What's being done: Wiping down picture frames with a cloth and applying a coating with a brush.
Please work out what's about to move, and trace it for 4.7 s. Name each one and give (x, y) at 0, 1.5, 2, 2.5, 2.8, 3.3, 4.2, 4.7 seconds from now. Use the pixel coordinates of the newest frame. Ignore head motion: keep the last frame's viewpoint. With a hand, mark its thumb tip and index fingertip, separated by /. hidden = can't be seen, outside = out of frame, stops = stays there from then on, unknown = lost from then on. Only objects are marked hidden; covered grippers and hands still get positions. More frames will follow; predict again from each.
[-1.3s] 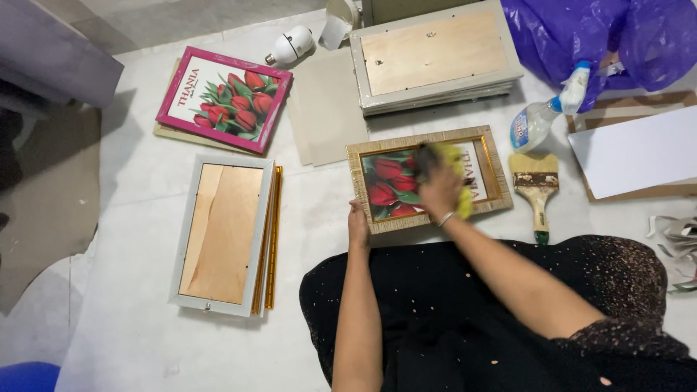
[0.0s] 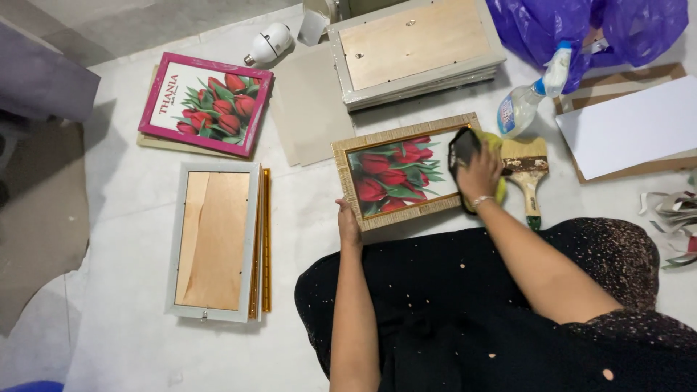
yellow and black cloth: (477, 163) (371, 183) (392, 144) (430, 184) (431, 140) (461, 176) (470, 186) (538, 167)
left hand: (338, 190)/(357, 185) (339, 196)/(352, 197) (369, 196)/(365, 197) (362, 196)/(362, 196) (363, 197)/(363, 199) (363, 196)/(363, 198) (348, 197)/(354, 195) (356, 204)/(355, 199)
right hand: (458, 158)/(471, 150) (368, 203)/(350, 181) (384, 161)/(378, 137) (422, 197)/(420, 177) (414, 143)/(425, 125) (445, 184)/(452, 165) (481, 202)/(473, 179) (514, 178)/(530, 146)

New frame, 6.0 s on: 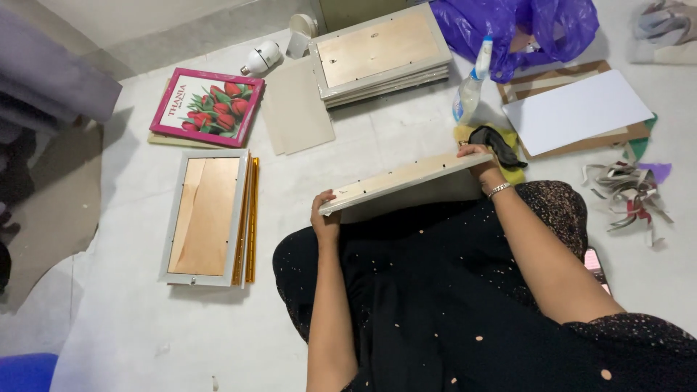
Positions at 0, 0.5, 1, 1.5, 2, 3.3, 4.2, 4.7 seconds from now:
gold picture frame with tulip print and wooden back: (403, 182) (405, 177) (400, 175) (398, 171) (396, 166) (393, 162) (399, 164) (407, 159)
yellow and black cloth: (494, 149) (494, 149) (490, 154) (490, 147) (502, 125) (435, 141) (454, 140) (461, 132)
left hand: (344, 202)/(333, 196) (346, 197)/(336, 191) (337, 197)/(332, 192) (341, 194)/(332, 191) (332, 188)/(325, 184) (332, 185)/(328, 180) (330, 188)/(327, 178) (419, 153)/(405, 140)
right hand: (458, 158)/(456, 152) (459, 155)/(455, 145) (478, 149)/(466, 135) (473, 155)/(477, 127) (510, 126)/(510, 100) (418, 151)/(417, 136) (450, 153)/(443, 131) (464, 133)/(459, 116)

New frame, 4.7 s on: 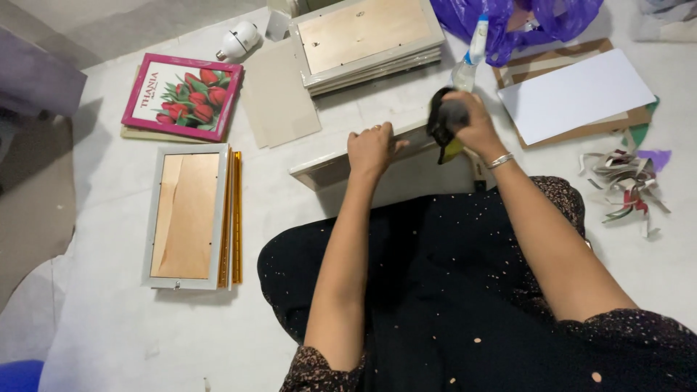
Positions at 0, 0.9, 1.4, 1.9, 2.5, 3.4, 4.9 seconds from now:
gold picture frame with tulip print and wooden back: (390, 150) (387, 150) (378, 153) (399, 124) (387, 134) (408, 135) (402, 140)
yellow and black cloth: (448, 120) (452, 136) (448, 159) (434, 155) (433, 125) (394, 146) (438, 128)
left hand: (403, 144)/(388, 129) (396, 141)/(391, 139) (387, 154)/(379, 148) (356, 147)/(349, 140) (330, 157)/(284, 147) (348, 180)/(349, 166) (341, 177)/(341, 165)
right hand: (450, 121)/(445, 103) (472, 118)/(461, 114) (467, 135)/(458, 143) (427, 150)/(435, 124) (431, 137)/(418, 122) (368, 155)/(377, 142) (422, 143)/(414, 127)

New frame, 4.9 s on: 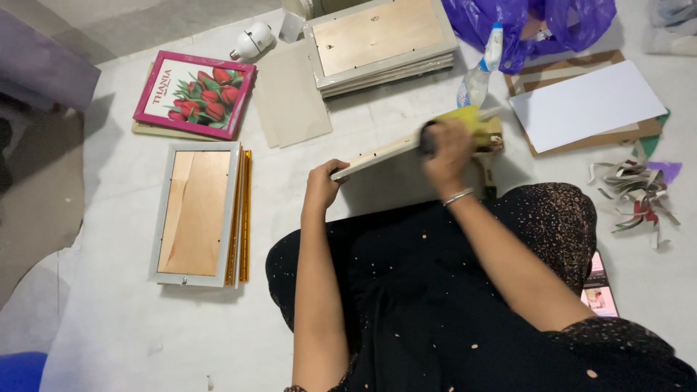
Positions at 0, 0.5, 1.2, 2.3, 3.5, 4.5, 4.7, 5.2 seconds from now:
gold picture frame with tulip print and wooden back: (412, 144) (413, 144) (414, 151) (413, 116) (401, 132) (370, 157) (363, 143) (419, 136)
yellow and black cloth: (449, 133) (398, 150) (488, 132) (470, 119) (411, 156) (422, 149) (426, 140) (396, 171)
left hand: (348, 180)/(349, 168) (347, 180)/(350, 166) (428, 165)/(421, 142) (373, 143)/(383, 127) (355, 167)/(375, 141) (335, 166)/(326, 148) (323, 170)/(300, 144) (357, 191)/(365, 172)
right hand: (431, 148)/(424, 131) (408, 160)/(383, 150) (489, 138)/(491, 117) (466, 130)/(469, 103) (394, 159)/(398, 145) (421, 156)/(413, 136) (429, 141)/(418, 126) (393, 165)/(383, 163)

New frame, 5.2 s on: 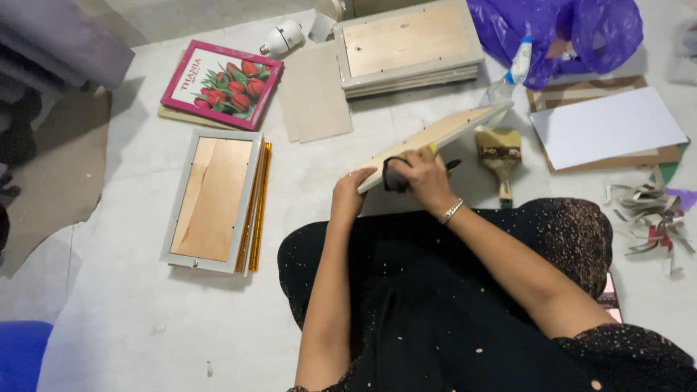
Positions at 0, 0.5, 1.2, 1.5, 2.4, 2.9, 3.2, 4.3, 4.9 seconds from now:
gold picture frame with tulip print and wooden back: (430, 139) (421, 141) (424, 145) (422, 148) (403, 161) (409, 157) (410, 163) stops
yellow and black cloth: (405, 171) (374, 168) (398, 162) (430, 151) (522, 165) (522, 165) (522, 165) (516, 157) (441, 149)
left hand: (365, 189)/(375, 171) (355, 187)/(359, 169) (357, 185)/(365, 172) (357, 188)/(365, 174) (333, 202)/(327, 190) (341, 198)/(335, 190) (340, 203)/(336, 195) (357, 207)/(325, 191) (349, 193)/(316, 192)
right hand: (403, 166)/(393, 163) (375, 183)/(364, 169) (398, 176)/(381, 164) (440, 160)/(417, 150) (482, 161)/(481, 158) (480, 172)/(484, 162) (479, 177)/(483, 168) (517, 164)/(532, 150) (451, 158)/(459, 137)

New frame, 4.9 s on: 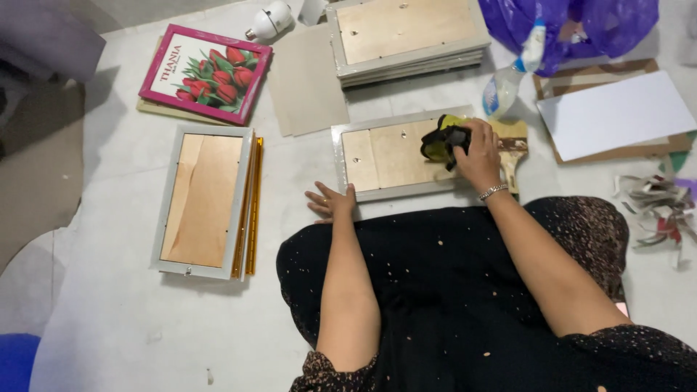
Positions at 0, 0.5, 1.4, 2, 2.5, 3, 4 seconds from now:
yellow and black cloth: (448, 140) (363, 158) (367, 158) (368, 161) (351, 141) (389, 146) (455, 138)
right hand: (457, 148)/(465, 126) (360, 177)/(354, 167) (366, 175)/(358, 163) (370, 173)/(363, 159) (355, 156)/(345, 141) (380, 164)/(385, 147) (452, 146)/(447, 130)

